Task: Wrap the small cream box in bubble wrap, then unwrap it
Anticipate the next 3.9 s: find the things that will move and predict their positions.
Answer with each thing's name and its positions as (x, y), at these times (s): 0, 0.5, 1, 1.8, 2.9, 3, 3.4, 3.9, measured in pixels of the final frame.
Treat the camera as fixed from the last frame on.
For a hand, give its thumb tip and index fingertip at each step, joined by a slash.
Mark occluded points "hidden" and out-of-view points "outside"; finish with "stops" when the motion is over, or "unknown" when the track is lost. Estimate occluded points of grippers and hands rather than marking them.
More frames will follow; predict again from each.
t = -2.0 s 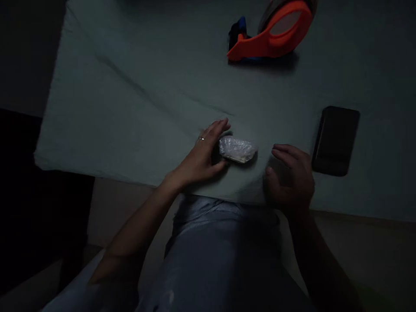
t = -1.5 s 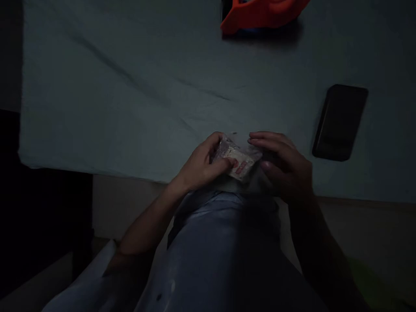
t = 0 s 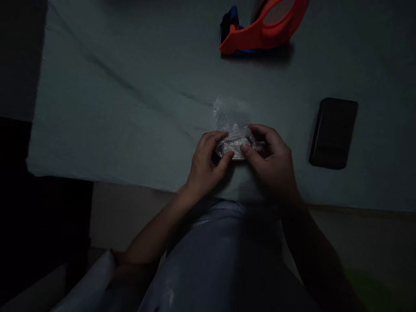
small cream box with red logo: (235, 150) (236, 162) (236, 162) (236, 162) (238, 151) (259, 146) (289, 158) (237, 149)
clear bubble wrap sheet: (234, 132) (237, 145) (236, 140) (236, 127) (232, 138) (234, 140) (227, 140) (234, 137)
left hand: (232, 152)/(228, 133) (205, 164)/(203, 145) (218, 155)/(214, 132) (219, 118)/(216, 98) (238, 202)/(252, 192) (236, 202)/(249, 193) (233, 199)/(245, 190) (242, 199)/(255, 190)
right hand: (245, 147)/(248, 133) (269, 172)/(278, 149) (259, 160)/(257, 140) (254, 150)/(258, 134) (245, 160)/(240, 144) (260, 159)/(259, 145) (287, 170)/(294, 156) (243, 158)/(239, 154)

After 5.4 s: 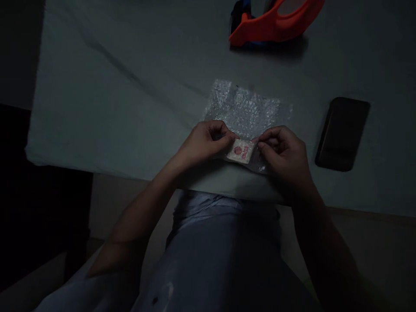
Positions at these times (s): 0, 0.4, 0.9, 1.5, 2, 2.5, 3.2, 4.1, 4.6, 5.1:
clear bubble wrap sheet: (246, 123) (245, 122) (246, 124) (245, 124) (256, 126) (257, 124) (259, 129) (242, 126) (241, 127) (237, 123)
left hand: (235, 135)/(228, 142) (236, 137)/(228, 143) (208, 140)/(197, 142) (208, 145)/(205, 132) (243, 138)/(242, 122) (238, 161)/(241, 159) (242, 169)/(250, 162) (237, 167)/(251, 161) (239, 167)/(248, 163) (238, 162)/(246, 159)
right hand: (260, 144)/(259, 139) (247, 162)/(238, 156) (242, 163)/(234, 155) (244, 164)/(236, 157) (247, 165)/(239, 160) (249, 165)/(237, 156) (268, 162)/(285, 143) (258, 171)/(250, 146) (260, 167)/(256, 148) (240, 166)/(243, 134)

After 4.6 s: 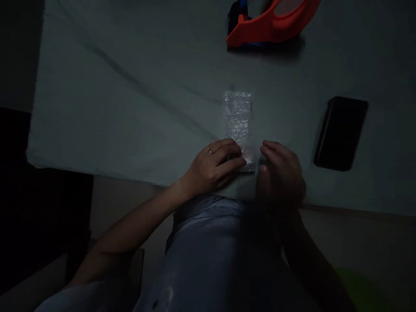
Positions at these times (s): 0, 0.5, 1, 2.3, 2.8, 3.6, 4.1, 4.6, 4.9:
small cream box with red logo: (242, 157) (242, 156) (243, 158) (240, 150) (243, 150) (237, 148) (239, 151) stops
clear bubble wrap sheet: (239, 128) (234, 124) (239, 127) (236, 129) (245, 138) (236, 144) (240, 147) stops
left hand: (237, 167)/(246, 163) (236, 162)/(244, 160) (237, 160)/(245, 154) (228, 123)/(223, 114) (245, 124)/(241, 127) (245, 154)/(253, 137) (237, 160)/(252, 134) (246, 169)/(253, 135) (242, 161)/(252, 136)
right hand: (258, 168)/(254, 149) (239, 166)/(240, 135) (243, 173)/(243, 145) (247, 157)/(232, 138) (247, 156)/(238, 139) (248, 142)/(237, 139) (245, 161)/(241, 161) (252, 172)/(241, 163) (262, 172)/(252, 165)

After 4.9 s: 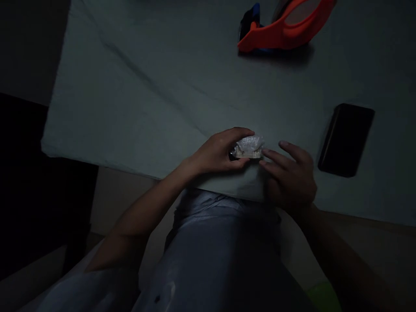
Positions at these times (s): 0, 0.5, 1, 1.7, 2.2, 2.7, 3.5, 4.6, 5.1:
small cream box with red logo: (247, 150) (248, 151) (247, 151) (246, 154) (245, 139) (243, 146) (239, 144) stops
clear bubble wrap sheet: (247, 146) (247, 147) (247, 147) (248, 150) (253, 125) (250, 120) (247, 127) (241, 132) (240, 134)
left hand: (247, 160)/(258, 136) (231, 168)/(236, 122) (238, 161)/(247, 127) (242, 163)/(256, 135) (246, 147)/(244, 115) (239, 153)/(240, 141) (220, 137)/(219, 114) (228, 171)/(239, 161) (237, 189)/(243, 184)
right hand: (267, 172)/(257, 165) (287, 168)/(288, 154) (259, 163)/(259, 147) (272, 142)/(265, 146) (267, 127)/(273, 112) (253, 154)/(256, 151) (270, 153)/(264, 133) (251, 192)/(248, 192) (254, 160)/(256, 135)

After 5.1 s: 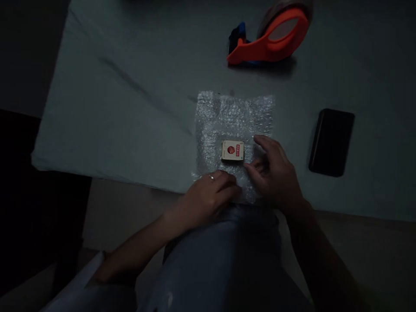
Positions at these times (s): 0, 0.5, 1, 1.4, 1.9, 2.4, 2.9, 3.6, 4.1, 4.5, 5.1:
small cream box with red logo: (233, 151) (295, 145) (290, 153) (242, 148) (238, 149) (238, 149) (238, 149) (236, 149) (236, 149) (235, 148) (238, 149)
clear bubble wrap sheet: (234, 141) (227, 141) (229, 141) (238, 141) (237, 142) (241, 127) (241, 126) (241, 126) (241, 126) (241, 126) (254, 126)
left hand: (233, 194)/(239, 189) (231, 192)/(242, 184) (235, 192)/(243, 184) (243, 197)/(251, 187) (230, 193)/(243, 180) (232, 147)/(227, 145) (230, 139)/(228, 142) (206, 141)/(200, 148) (213, 141)/(206, 144) (208, 145)/(205, 145) (228, 130)/(240, 121)
right hand: (249, 165)/(249, 142) (294, 159)/(306, 134) (292, 165)/(308, 139) (250, 158)/(244, 139) (256, 178)/(254, 165) (263, 152)/(262, 155) (264, 150)/(261, 141) (232, 164)/(225, 147) (233, 164)/(224, 147) (232, 164)/(225, 146) (236, 168)/(235, 144)

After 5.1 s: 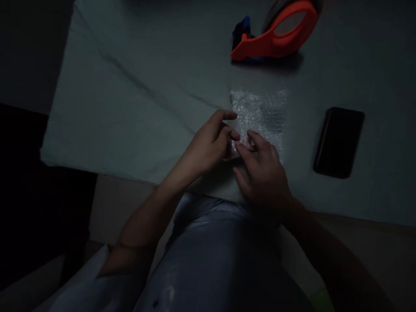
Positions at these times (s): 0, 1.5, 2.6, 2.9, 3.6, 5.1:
small cream box with red logo: (240, 147) hidden hidden hidden hidden (240, 134)
clear bubble wrap sheet: (256, 124) (240, 123) (245, 126) (244, 126) (240, 119) (239, 117)
left hand: (229, 128)/(241, 118) (240, 155)/(244, 148) (248, 137)/(265, 119) (247, 136)/(263, 111) (238, 144)/(248, 134) (241, 118)/(239, 126)
right hand: (237, 167)/(236, 143) (245, 152)/(250, 132) (249, 162)/(235, 150) (248, 161)/(235, 151) (246, 160)/(235, 147) (246, 145)/(238, 125)

